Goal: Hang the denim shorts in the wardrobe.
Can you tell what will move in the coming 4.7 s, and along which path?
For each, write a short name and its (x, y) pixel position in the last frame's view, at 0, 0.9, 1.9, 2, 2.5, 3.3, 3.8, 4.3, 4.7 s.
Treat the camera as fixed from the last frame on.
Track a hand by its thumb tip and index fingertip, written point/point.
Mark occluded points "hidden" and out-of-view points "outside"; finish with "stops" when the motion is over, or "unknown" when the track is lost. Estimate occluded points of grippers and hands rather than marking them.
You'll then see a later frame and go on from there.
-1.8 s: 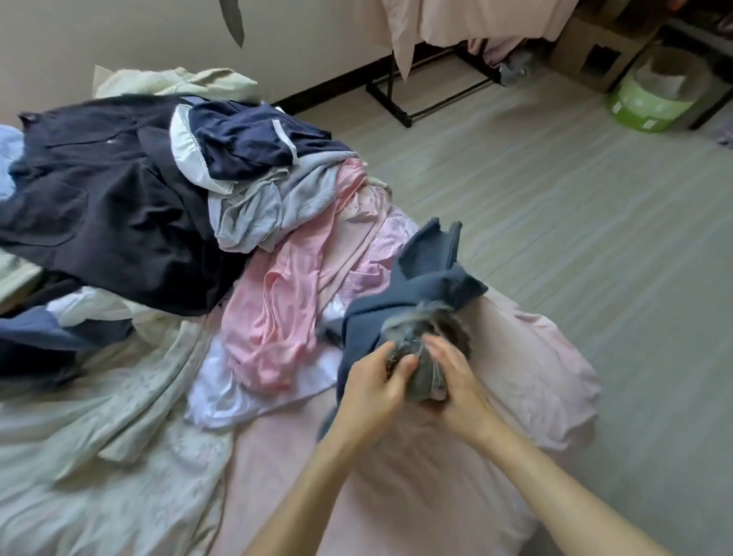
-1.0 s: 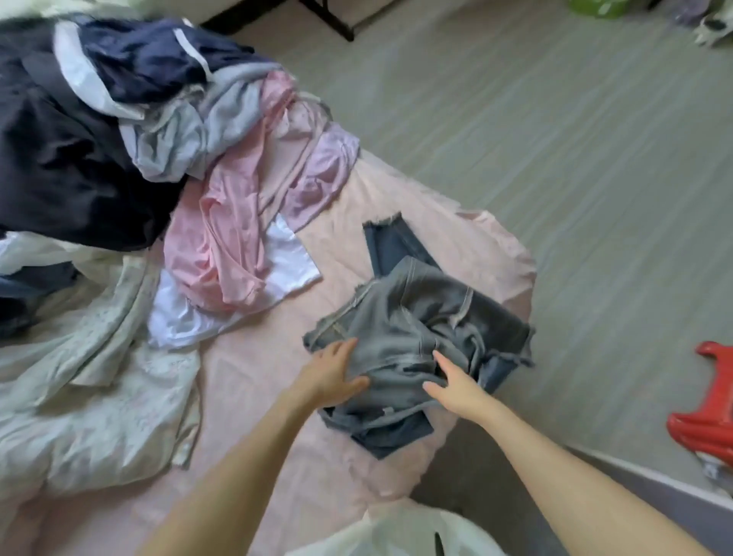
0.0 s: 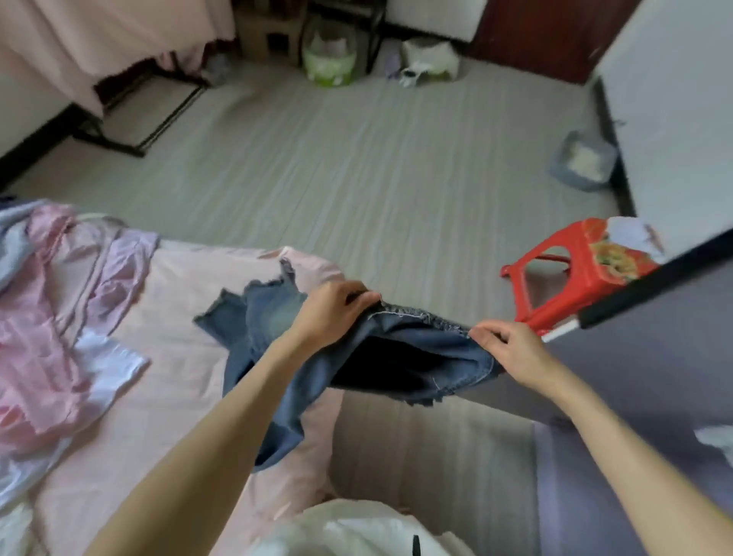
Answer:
frayed blue denim garment: (338, 355) outside outside outside outside outside outside outside outside
left hand: (376, 292)/(368, 309) outside unknown
right hand: (465, 331)/(466, 345) outside unknown

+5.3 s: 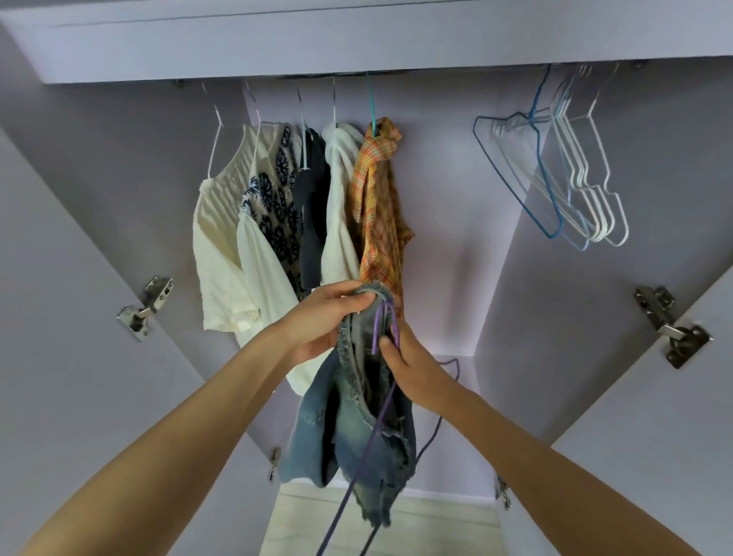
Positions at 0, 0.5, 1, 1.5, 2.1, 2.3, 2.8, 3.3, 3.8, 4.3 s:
frayed blue denim garment: (361, 407) (377, 403) (376, 384) (363, 392) (352, 388) (355, 391) (339, 387) (337, 390) (329, 396) (407, 431)
purple wire hanger: (384, 424) (419, 377) (424, 334) (434, 329) (374, 322) (373, 337) (359, 314) (340, 303) (340, 309) (387, 363)
left hand: (375, 299)/(388, 299) (294, 340)/(299, 321) (334, 329)/(333, 319) (353, 331)/(354, 308) (273, 323)/(279, 319) (272, 328)/(281, 324) (237, 342)/(258, 320) (228, 324)/(239, 314) (248, 330)/(251, 322) (333, 379)/(336, 374)
right hand: (375, 334)/(371, 321) (434, 289)/(439, 293) (450, 268)/(454, 272) (450, 260)/(447, 268) (411, 329)/(399, 320) (406, 316)/(390, 318) (461, 317)/(448, 308) (450, 295)/(430, 290) (423, 306)/(424, 300) (484, 390)/(499, 405)

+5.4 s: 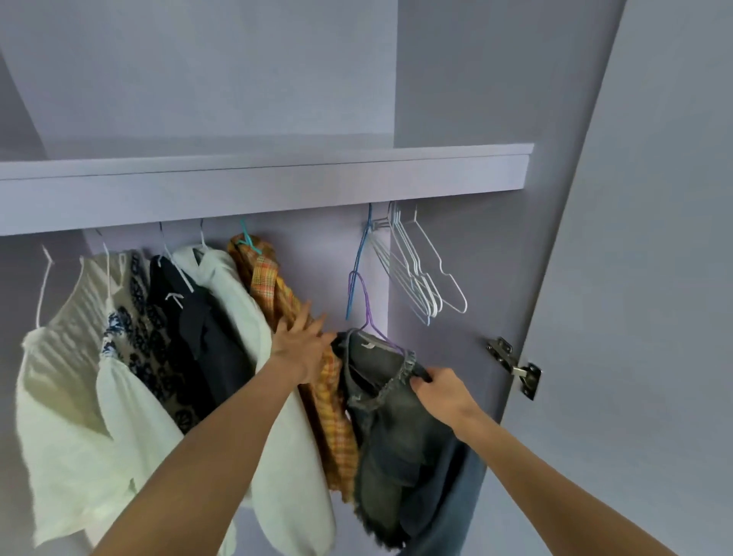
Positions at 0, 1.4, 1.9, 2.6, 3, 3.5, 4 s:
frayed blue denim garment: (401, 441) (307, 404) (298, 384) (317, 412) (304, 445) stops
purple wire hanger: (369, 321) (289, 259) (280, 254) (276, 254) stops
left hand: (321, 357)/(332, 327) (234, 336)/(223, 297) (244, 334)/(232, 301) (255, 350)/(240, 324) (187, 551)/(169, 518) unknown
right hand: (414, 378)/(418, 394) (309, 295)/(308, 304) (302, 300)/(303, 303) (297, 322)/(302, 306) (263, 516)/(249, 515) unknown

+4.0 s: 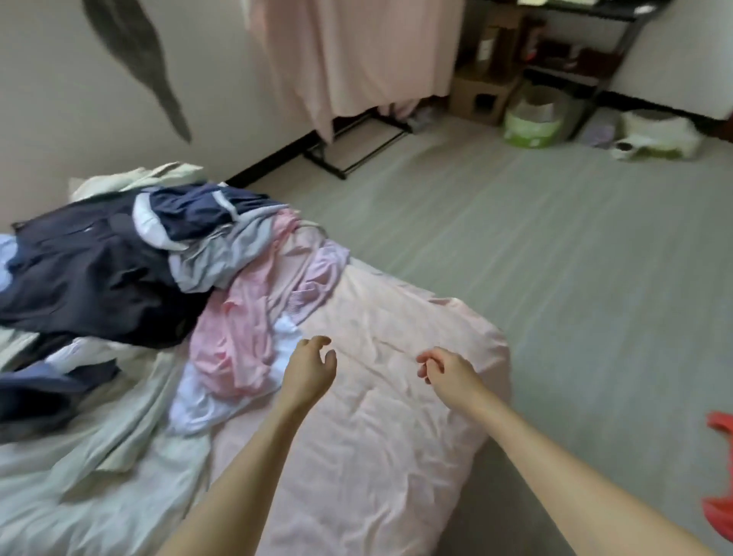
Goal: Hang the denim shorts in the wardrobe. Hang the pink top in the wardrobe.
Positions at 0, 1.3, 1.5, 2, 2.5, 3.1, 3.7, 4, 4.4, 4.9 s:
pink sleeveless top: (240, 327) (308, 296) (368, 317) outside hidden hidden hidden hidden hidden hidden
left hand: (328, 353)/(326, 340) (354, 377)/(346, 363) (420, 372)/(400, 333) outside unknown
right hand: (431, 361)/(413, 363) (383, 366)/(379, 352) (455, 397)/(443, 372) outside unknown

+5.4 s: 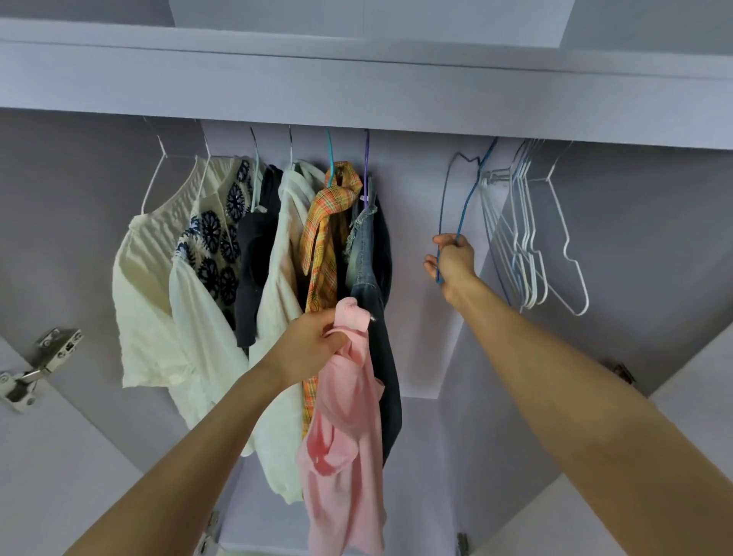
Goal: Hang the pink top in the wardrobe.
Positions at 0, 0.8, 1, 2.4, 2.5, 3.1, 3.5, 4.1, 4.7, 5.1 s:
pink sleeveless top: (346, 430) (340, 535) (323, 551) outside outside outside (236, 542) (266, 550) outside outside
blue wire hanger: (458, 206) (465, 512) (437, 475) (309, 378) (256, 409) (260, 474) (233, 464) (215, 472) (372, 530) (520, 481)
left hand: (338, 333)/(359, 323) (341, 430)/(369, 419) (299, 420)/(321, 413) (161, 403)/(191, 393) (153, 413)/(187, 403) (43, 409)/(94, 386) (104, 428)/(133, 393) (160, 426)/(176, 421) (306, 452)/(311, 421) (375, 372)/(381, 344)
right hand: (446, 248)/(435, 240) (467, 425)/(461, 439) (512, 427)/(473, 462) (351, 343)/(347, 403) (327, 348)/(325, 408) (317, 371)/(337, 412) (273, 353)/(292, 402) (260, 378)/(281, 413) (494, 536)/outside (558, 485)/(572, 537)

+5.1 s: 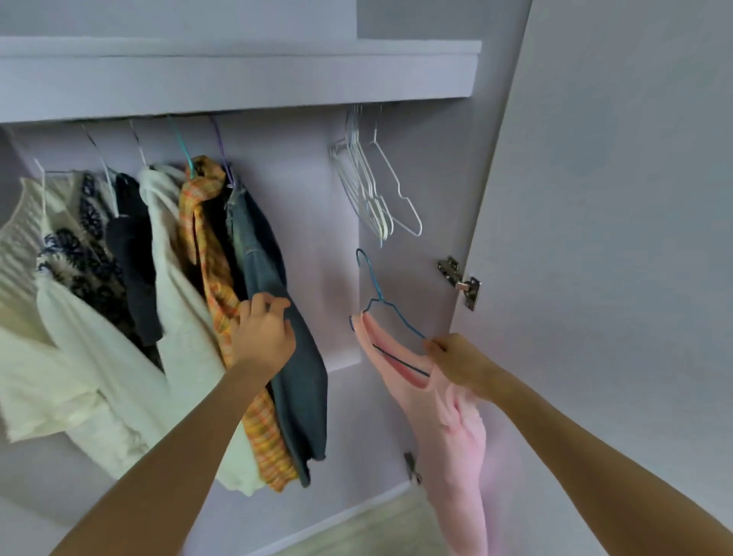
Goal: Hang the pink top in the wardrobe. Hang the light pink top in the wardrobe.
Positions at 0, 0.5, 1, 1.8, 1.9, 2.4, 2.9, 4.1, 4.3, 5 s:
pink sleeveless top: (441, 430) (326, 297) (287, 273) (287, 277) (287, 277) hidden hidden hidden hidden hidden
blue wire hanger: (387, 327) (304, 192) (257, 180) (241, 189) (241, 189) hidden hidden hidden hidden hidden
left hand: (282, 318)/(281, 296) (260, 249)/(250, 224) (241, 255)/(239, 232) (208, 384)/(199, 355) (184, 444)/(173, 414) unknown
right hand: (426, 340)/(437, 362) (332, 222)/(331, 244) (278, 199)/(278, 211) (289, 349)/(286, 324) (256, 406)/(246, 400) outside unknown

